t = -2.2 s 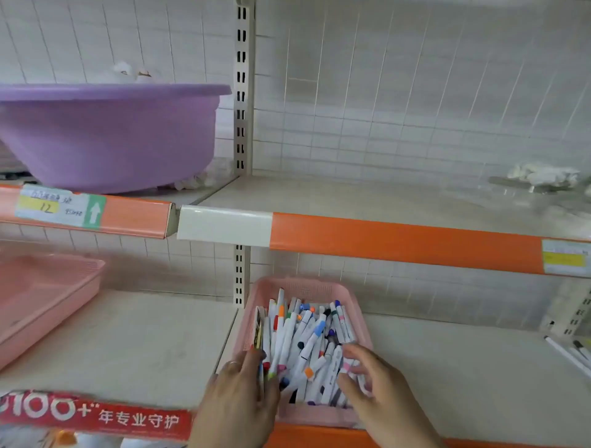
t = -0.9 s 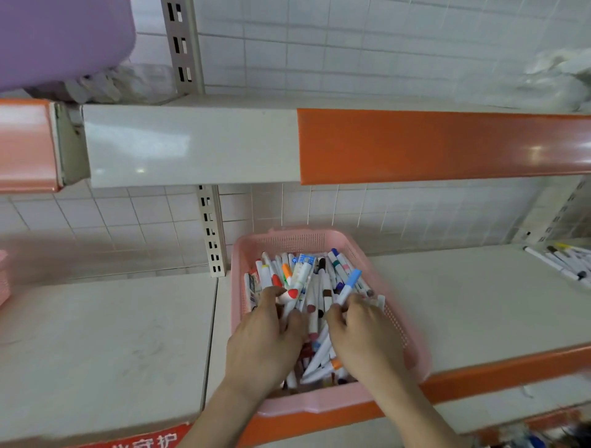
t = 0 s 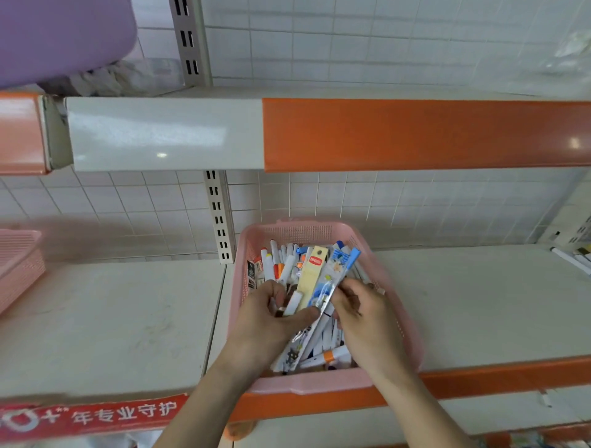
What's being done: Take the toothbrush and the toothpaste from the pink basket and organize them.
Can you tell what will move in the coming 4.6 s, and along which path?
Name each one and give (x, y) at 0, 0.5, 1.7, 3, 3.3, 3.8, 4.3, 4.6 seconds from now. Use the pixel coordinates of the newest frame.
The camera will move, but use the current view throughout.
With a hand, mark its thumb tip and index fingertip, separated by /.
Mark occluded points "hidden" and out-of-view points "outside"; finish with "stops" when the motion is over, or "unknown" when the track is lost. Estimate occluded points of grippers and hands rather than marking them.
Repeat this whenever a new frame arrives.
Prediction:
white marker with black band and end: (319, 333) (326, 314) (212, 302) outside outside outside outside outside
white marker with blue cap: (339, 275) (347, 266) (159, 262) hidden outside outside outside outside
white marker with green end: (290, 312) (295, 321) (147, 372) hidden outside outside outside outside
white marker with red end: hidden hidden (130, 278) hidden outside outside outside outside
slim blue cartoon packet: (314, 305) (317, 280) (143, 322) hidden outside outside outside outside
slim yellow packet: (307, 286) (304, 284) (104, 294) hidden hidden outside outside outside
left hand: (316, 310)/(280, 309) (320, 309)/(315, 269) (152, 305)/(150, 309) unknown
right hand: (332, 290)/(324, 294) (338, 276)/(339, 294) (218, 283)/(198, 282) outside outside outside outside outside

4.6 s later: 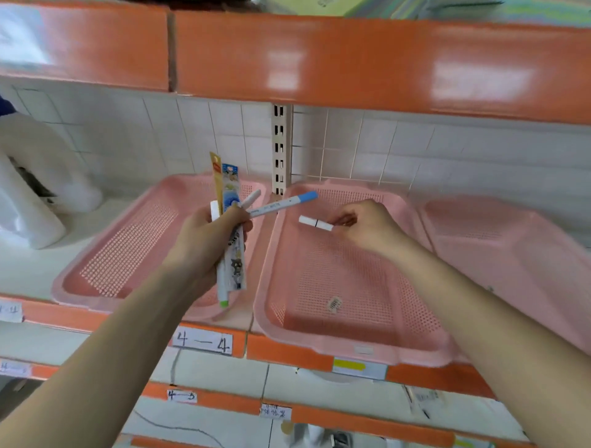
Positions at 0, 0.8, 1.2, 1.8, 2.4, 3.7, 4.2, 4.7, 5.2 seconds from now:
white marker with blue cap: (281, 205) (292, 212) (295, 208) (316, 187) (321, 212) (333, 226) stops
white marker with green end: (220, 256) (231, 246) (236, 244) (270, 246) (245, 250) (246, 250) (248, 263) (159, 253) (96, 249)
white marker with red end: (248, 201) (264, 200) (265, 197) (290, 197) (263, 200) hidden hidden (175, 198) (121, 189)
slim blue cartoon packet: (234, 228) (248, 224) (252, 222) (283, 222) (256, 222) (260, 223) (268, 225) (215, 209) (174, 225)
slim yellow packet: (219, 189) (241, 194) (243, 191) (271, 191) (240, 193) (248, 193) (243, 201) (163, 219) (115, 215)
left hand: (245, 215)/(246, 219) (261, 216)/(261, 217) (264, 212)/(263, 215) (291, 207)/(290, 210) (258, 199)/(262, 210) (266, 201)/(274, 213) (260, 194)/(270, 224) (157, 194)/(181, 208) (111, 193)/(122, 207)
right hand: (333, 229)/(324, 223) (337, 219)/(325, 218) (332, 220)/(331, 220) (312, 194)/(306, 192) (325, 216)/(321, 216) (276, 209)/(273, 215) (274, 230)/(273, 232) (220, 210)/(218, 214) (183, 226)/(178, 230)

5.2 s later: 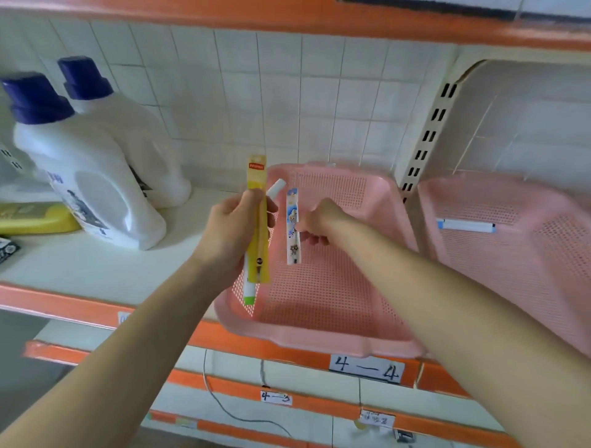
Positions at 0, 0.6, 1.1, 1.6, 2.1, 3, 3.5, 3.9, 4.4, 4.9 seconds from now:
white marker with green end: (249, 263) (252, 251) (262, 246) (254, 252) (318, 245) (490, 239) (472, 234) (477, 232) (515, 239) (515, 239)
white marker with red end: (273, 191) (268, 185) (267, 180) (259, 176) (304, 169) (480, 196) (511, 209) (551, 219) outside (546, 250)
slim blue cartoon packet: (294, 226) (289, 238) stops
slim yellow packet: (258, 220) (271, 214) (306, 208) (301, 235) (305, 238) stops
left hand: (260, 195)/(276, 213) (270, 184)/(279, 209) (263, 177)/(269, 205) (264, 185)/(271, 208) (287, 173)/(301, 192) (398, 205)/(409, 200) (420, 218)/(429, 216) (442, 222)/(452, 225) (507, 235)/(510, 229) (474, 235)/(477, 236)
right hand: (304, 227)/(301, 232) (284, 193)/(276, 212) (311, 206)/(308, 219) (306, 228)/(308, 235) (309, 225)/(303, 239) (491, 242)/(481, 236) (479, 235)/(469, 232) (476, 231)/(473, 224) (550, 224)/(535, 202) (560, 231)/(546, 211)

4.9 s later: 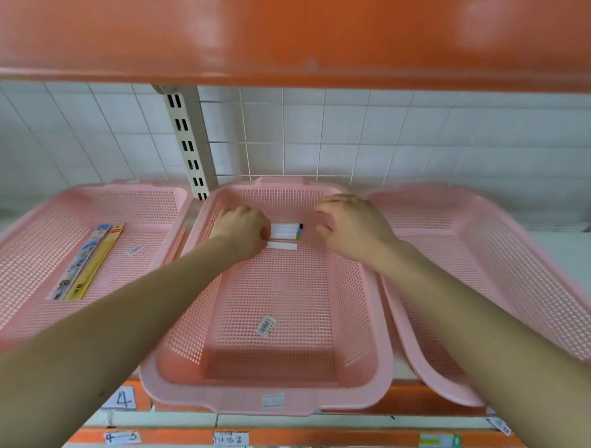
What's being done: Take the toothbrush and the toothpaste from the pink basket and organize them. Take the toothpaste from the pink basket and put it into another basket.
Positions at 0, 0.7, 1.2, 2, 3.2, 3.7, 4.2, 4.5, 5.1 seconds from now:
left hand: (264, 236)/(270, 238) (271, 236)/(264, 235) (275, 234)/(270, 214) (367, 288)/(357, 244) outside outside outside outside outside
right hand: (319, 225)/(314, 207) (320, 230)/(317, 231) (310, 232)/(313, 214) (442, 297)/(465, 251) outside outside outside outside outside

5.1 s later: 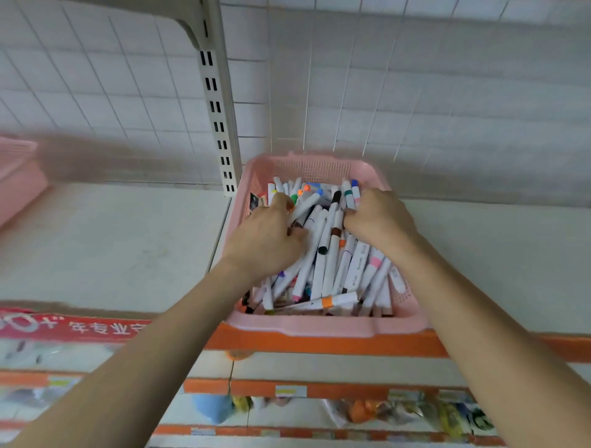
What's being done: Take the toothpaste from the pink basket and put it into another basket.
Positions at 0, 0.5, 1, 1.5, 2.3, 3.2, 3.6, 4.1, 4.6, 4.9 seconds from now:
white marker with pink band: (357, 199) (363, 180) (325, 182) (270, 197) outside outside outside outside outside outside
white marker with teal band: (349, 199) (349, 179) (301, 171) (255, 188) outside outside outside outside outside outside
white marker with orange cap: hidden (278, 209) (281, 214) (237, 221) outside outside outside outside outside outside
plain white marker: (302, 208) (282, 181) (274, 159) (221, 157) outside outside outside outside outside outside
left hand: (293, 222)/(289, 203) (281, 196)/(270, 223) (316, 159)/(301, 180) (253, 159)/(254, 192) outside outside outside outside outside outside
right hand: (350, 214)/(357, 216) (354, 190)/(347, 192) (317, 201)/(306, 181) (276, 202)/(267, 190) outside outside outside outside outside outside

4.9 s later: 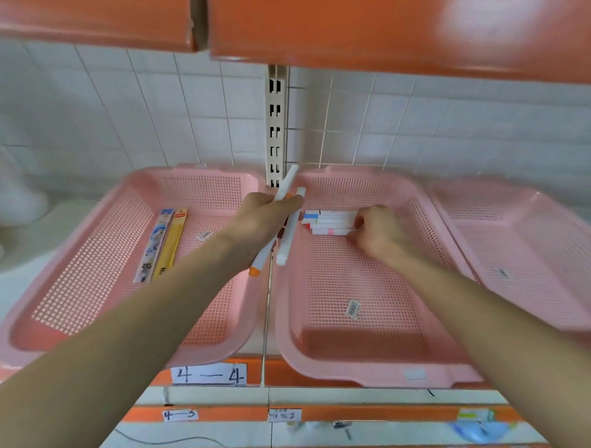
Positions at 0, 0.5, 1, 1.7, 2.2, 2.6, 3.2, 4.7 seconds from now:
white marker with teal band: (291, 226) (303, 229) (329, 214) (333, 248) (325, 236) (337, 236) (356, 237) (356, 237)
white marker with orange cap: (265, 247) (270, 241) (283, 247) (276, 238) (286, 236) (306, 226) (324, 230) hidden
plain white marker: (286, 185) (284, 185) (286, 181) (266, 176) (252, 179) (260, 178) (281, 185) (353, 243)
left hand: (299, 198)/(296, 218) (296, 200)/(300, 215) (303, 184)/(307, 209) (273, 194)/(277, 206) (260, 198)/(268, 209) (268, 196)/(282, 205) (271, 203)/(285, 215) (337, 239)/(339, 236)
right hand: (352, 234)/(357, 228) (338, 213)/(338, 214) (325, 223)/(322, 223) (348, 246)/(344, 246) (347, 233)/(340, 236) (326, 213)/(320, 225) (333, 233)/(329, 233) (402, 228)/(393, 219)

